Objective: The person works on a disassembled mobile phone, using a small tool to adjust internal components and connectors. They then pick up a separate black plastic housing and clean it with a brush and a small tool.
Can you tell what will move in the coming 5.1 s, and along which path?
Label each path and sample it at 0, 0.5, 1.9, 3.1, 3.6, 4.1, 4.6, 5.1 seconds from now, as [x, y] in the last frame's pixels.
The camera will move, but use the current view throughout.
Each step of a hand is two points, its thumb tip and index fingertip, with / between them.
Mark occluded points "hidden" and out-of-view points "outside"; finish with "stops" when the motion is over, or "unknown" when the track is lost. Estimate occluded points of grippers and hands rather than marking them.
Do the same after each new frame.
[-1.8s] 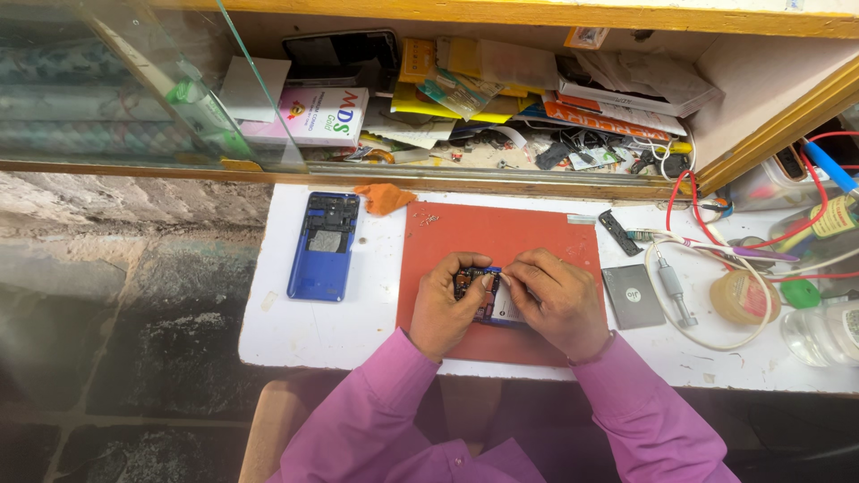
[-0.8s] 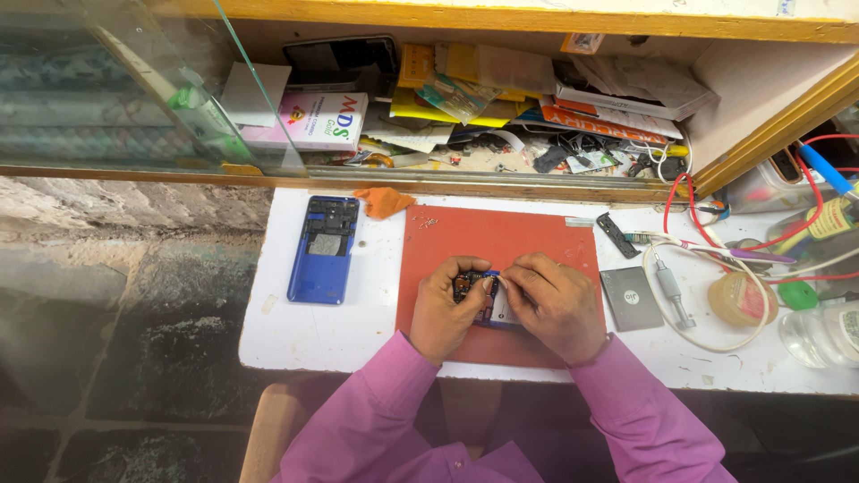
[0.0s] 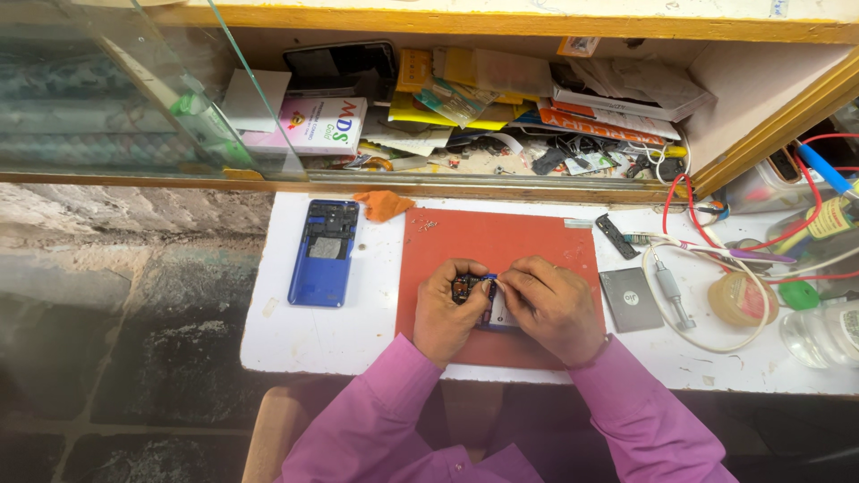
left hand: [487, 283]/[485, 275] [488, 283]/[486, 273] [489, 335]/[489, 251] [486, 308]/[483, 275] stops
right hand: [504, 285]/[505, 276] [505, 283]/[506, 275] [546, 293]/[540, 261] [523, 290]/[506, 273] [520, 297]/[503, 279] [513, 295]/[500, 277] [516, 291]/[503, 279] [522, 287]/[519, 275]

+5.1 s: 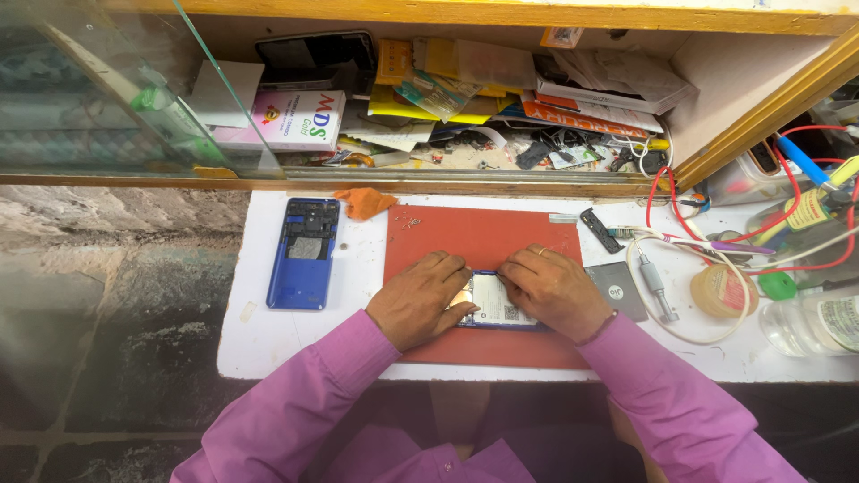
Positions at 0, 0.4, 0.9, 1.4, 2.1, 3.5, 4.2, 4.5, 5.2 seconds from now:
right hand: [507, 284]/[503, 272] [536, 285]/[533, 274] [530, 281]/[528, 265] [493, 280]/[495, 270] [559, 276]/[555, 268] [553, 326]/[554, 308] [555, 317]/[558, 307] [550, 323]/[554, 315] [544, 340]/[547, 315]

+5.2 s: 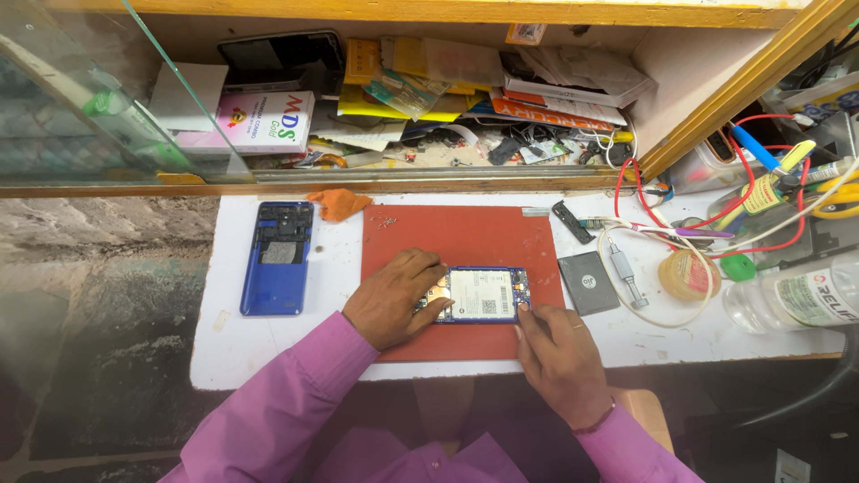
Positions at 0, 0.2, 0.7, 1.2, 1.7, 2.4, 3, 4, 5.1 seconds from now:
left hand: [448, 304]/[443, 270] [447, 304]/[443, 271] [447, 301]/[443, 269] [446, 302]/[442, 270] [447, 306]/[444, 271] [446, 304]/[443, 270] [439, 308]/[438, 266] [317, 298]/[308, 294] [286, 239]/[274, 207]
right hand: [520, 331]/[521, 307] [517, 334]/[517, 315] [539, 332]/[530, 309] [526, 314]/[522, 302] [521, 344]/[521, 313] [512, 349]/[529, 300] [519, 345]/[534, 305] [608, 312]/[624, 295] [583, 329]/[593, 311]

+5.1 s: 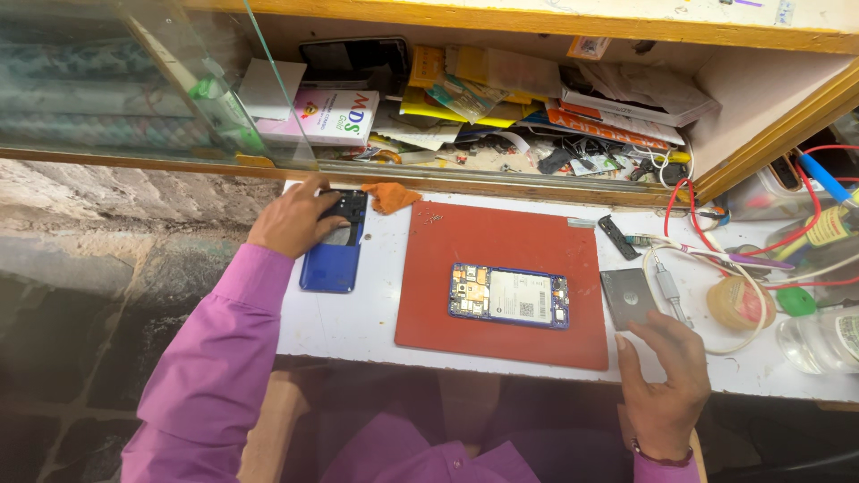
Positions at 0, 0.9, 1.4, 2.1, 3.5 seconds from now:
opened blue phone with exposed battery: [509, 297] [504, 275] stops
black plastic housing: [344, 212] [347, 204] [353, 202] [434, 239] [417, 248]
white and purple toothbrush: [711, 252] [711, 252] [711, 252] [711, 252] [756, 211]
left hand: [344, 226]/[335, 196] [340, 225]/[345, 182] [329, 208]/[337, 195] [420, 263]/[422, 237] [378, 228]/[431, 211]
right hand: [624, 340]/[637, 323] [512, 309]/[525, 237] [517, 305]/[529, 236] [460, 252]/[453, 231] [727, 213]/[740, 210]

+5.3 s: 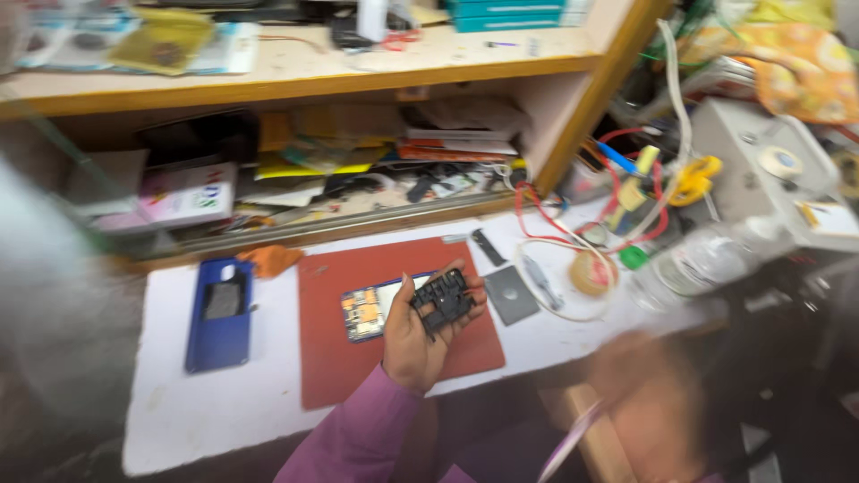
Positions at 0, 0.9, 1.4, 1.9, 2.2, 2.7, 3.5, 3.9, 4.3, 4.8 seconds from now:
black plastic housing: [442, 299] [321, 299] [306, 300] [284, 304] [301, 298] [299, 296] [302, 298] [295, 297] stops
white and purple toothbrush: [574, 436] [347, 318] [338, 306] [343, 341] [342, 306] [317, 354] [344, 301] [350, 372] [335, 371] [335, 348]
left hand: [403, 277]/[460, 264] [271, 290]/[331, 258] [254, 295]/[315, 258] [230, 297]/[292, 259] [246, 293]/[306, 256] [241, 297]/[301, 256] [244, 297]/[308, 257] [241, 294]/[302, 257] [234, 293]/[293, 255] [239, 294]/[293, 257]
right hand: [622, 338]/[625, 353] [365, 331]/[360, 301] [350, 334]/[349, 287] [355, 357]/[351, 323] [374, 338]/[362, 298] [353, 372]/[333, 327] [366, 361]/[345, 328] [376, 396]/[357, 358] [363, 386]/[340, 345] [379, 372]/[358, 336]

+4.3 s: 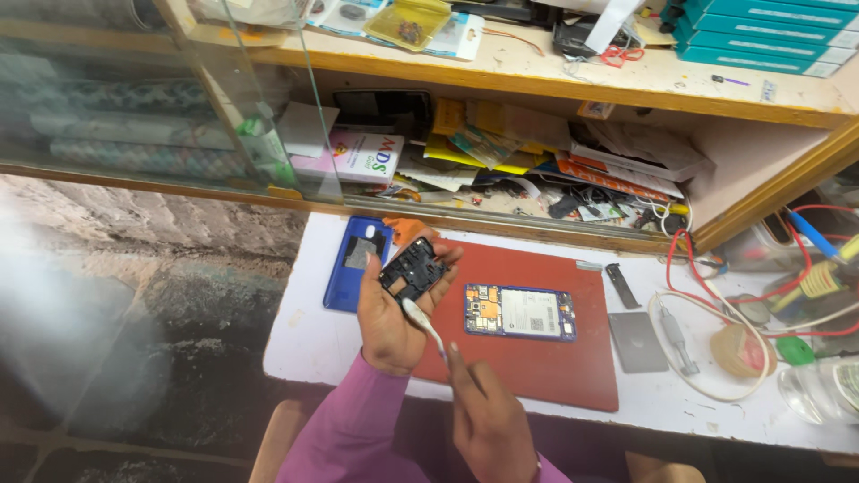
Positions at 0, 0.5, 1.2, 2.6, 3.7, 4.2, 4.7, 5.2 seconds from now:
black plastic housing: [412, 271] [417, 272] [443, 279] [446, 281] [449, 286] [441, 280] [452, 285] [455, 285]
white and purple toothbrush: [444, 356] [449, 333] [501, 310] [451, 336] [493, 297] [488, 355] [495, 306] [496, 301]
left hand: [370, 254]/[428, 233] [373, 256]/[427, 235] [400, 262]/[455, 248] [400, 261]/[459, 242] [398, 265]/[463, 251] [382, 261]/[455, 242] [401, 259]/[466, 244] [401, 263]/[465, 246]
right hand: [460, 378]/[451, 332] [478, 370]/[470, 329] [507, 353]/[507, 311] [468, 370]/[463, 326] [500, 335]/[503, 292] [511, 384]/[506, 343] [505, 347]/[503, 306] [505, 346]/[504, 305]

